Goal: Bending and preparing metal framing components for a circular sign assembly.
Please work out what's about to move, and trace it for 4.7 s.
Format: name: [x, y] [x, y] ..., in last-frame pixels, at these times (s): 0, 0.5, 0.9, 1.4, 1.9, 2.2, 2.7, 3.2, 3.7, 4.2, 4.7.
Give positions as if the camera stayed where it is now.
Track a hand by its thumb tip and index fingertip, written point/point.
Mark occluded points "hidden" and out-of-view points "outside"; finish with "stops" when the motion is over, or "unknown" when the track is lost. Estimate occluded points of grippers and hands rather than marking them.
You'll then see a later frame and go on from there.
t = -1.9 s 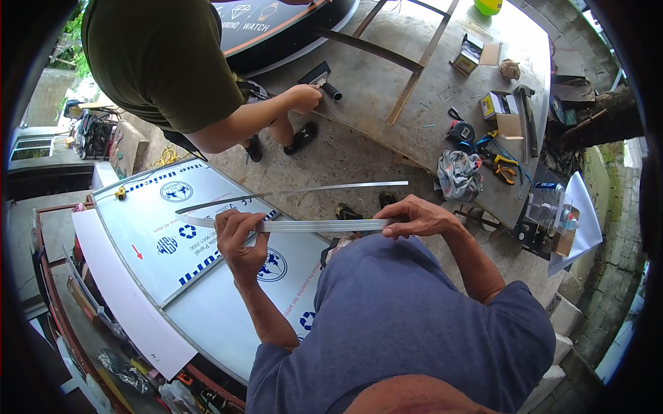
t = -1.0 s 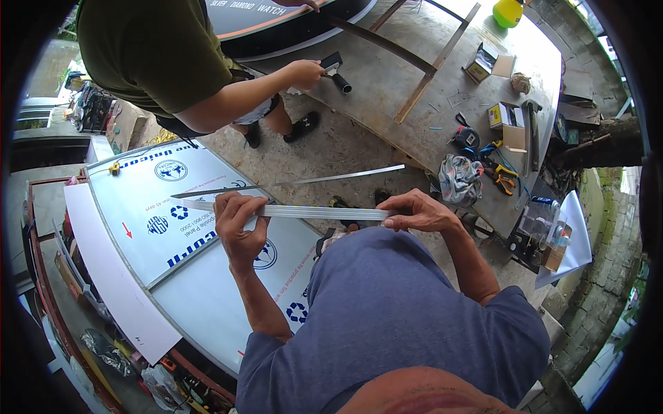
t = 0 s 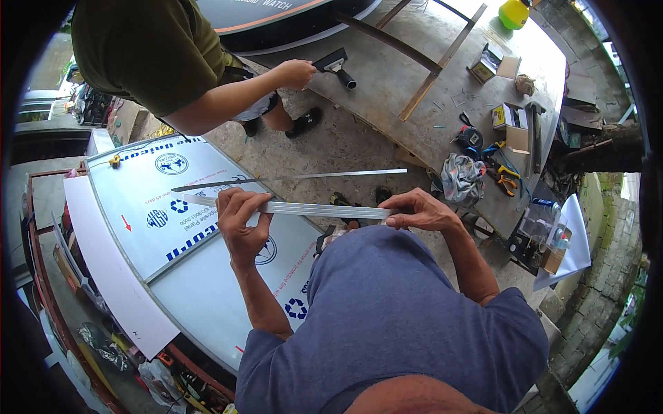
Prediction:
curved aluminum strip: [316, 210] [310, 215] [311, 214] [323, 217] [324, 225] [316, 230] [313, 231] [317, 227] stops
left hand: [267, 210]/[268, 196] [271, 214]/[271, 204] [272, 216]/[276, 204] [287, 216]/[290, 205] [290, 223]/[289, 213] [287, 228]/[286, 219] [285, 230]/[283, 221] [289, 223]/[289, 215] stops
right hand: [389, 224]/[378, 214] [404, 182]/[402, 188] [448, 161]/[445, 167] [450, 160]/[455, 163] [450, 154]/[454, 158] [451, 152]/[456, 157] unknown

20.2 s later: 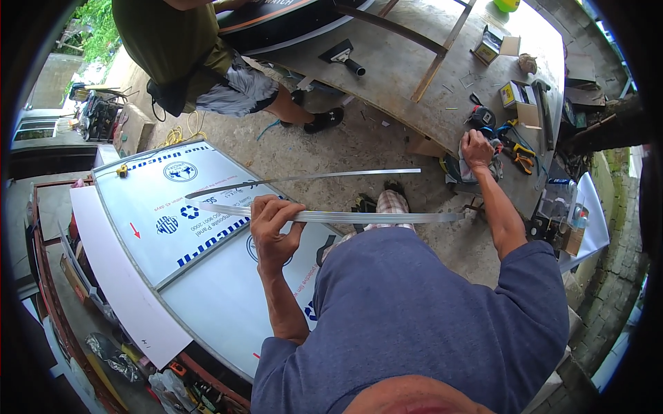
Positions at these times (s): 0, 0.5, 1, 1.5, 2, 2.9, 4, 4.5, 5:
curved aluminum strip: [331, 217] [331, 216] [331, 216] [331, 215] [331, 215] hidden [330, 214] [333, 217] [343, 184]

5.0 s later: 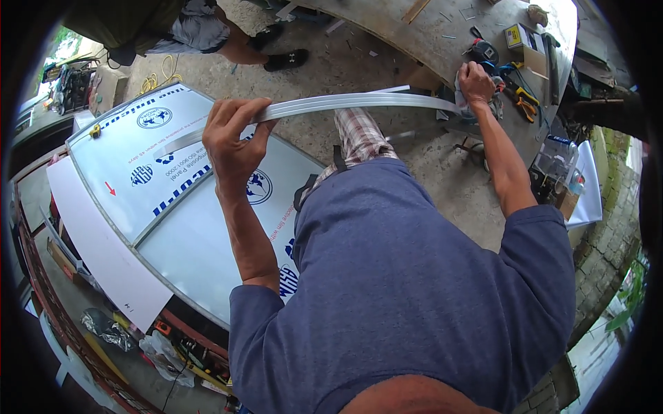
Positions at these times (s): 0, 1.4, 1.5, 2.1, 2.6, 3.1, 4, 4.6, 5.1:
curved aluminum strip: [316, 102] [331, 74] [305, 30] [280, 11] [351, 69] outside [302, 75] [305, 162] [264, 228]
left hand: [272, 118]/[268, 101] [291, 108]/[278, 85] [238, 113]/[167, 102] [190, 118]/[167, 135] [164, 109]/[159, 101] [88, 124]/[79, 117] [45, 194]/[34, 176] [50, 221]/[37, 202] [127, 224]/[104, 196]
right hand: [464, 64]/[470, 69] [498, 127]/[497, 103] [513, 123]/[513, 96] [565, 154]/[568, 122] [563, 204]/[571, 178] [599, 192]/[604, 168] [533, 159]/[529, 142] [486, 151]/[485, 137] [374, 15]/[369, 21]

